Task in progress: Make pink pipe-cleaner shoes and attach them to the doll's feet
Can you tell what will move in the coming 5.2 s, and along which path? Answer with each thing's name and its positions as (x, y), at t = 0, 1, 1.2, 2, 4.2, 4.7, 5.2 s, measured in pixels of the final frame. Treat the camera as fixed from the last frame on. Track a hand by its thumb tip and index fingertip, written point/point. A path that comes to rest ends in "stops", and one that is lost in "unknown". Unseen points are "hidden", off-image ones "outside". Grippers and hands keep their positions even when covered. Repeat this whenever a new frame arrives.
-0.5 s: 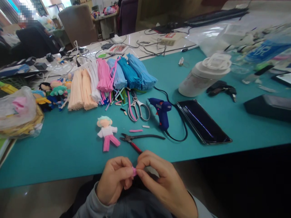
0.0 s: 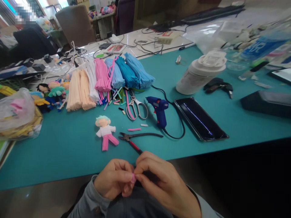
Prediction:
pink pipe-cleaner loop: (133, 179) (132, 178) (128, 170) (133, 174) (129, 162) (135, 164) (137, 168)
left hand: (134, 175)/(129, 179) (131, 175)/(126, 177) (127, 169)/(125, 172) (130, 173)/(131, 175) (132, 161)/(124, 168) (135, 164)/(134, 171) (132, 163)/(130, 162)
right hand: (138, 168)/(137, 178) (136, 168)/(136, 178) (134, 163)/(134, 171) (132, 165)/(138, 174) (180, 175)/(184, 179) (137, 166)/(136, 171) (137, 164)/(143, 173)

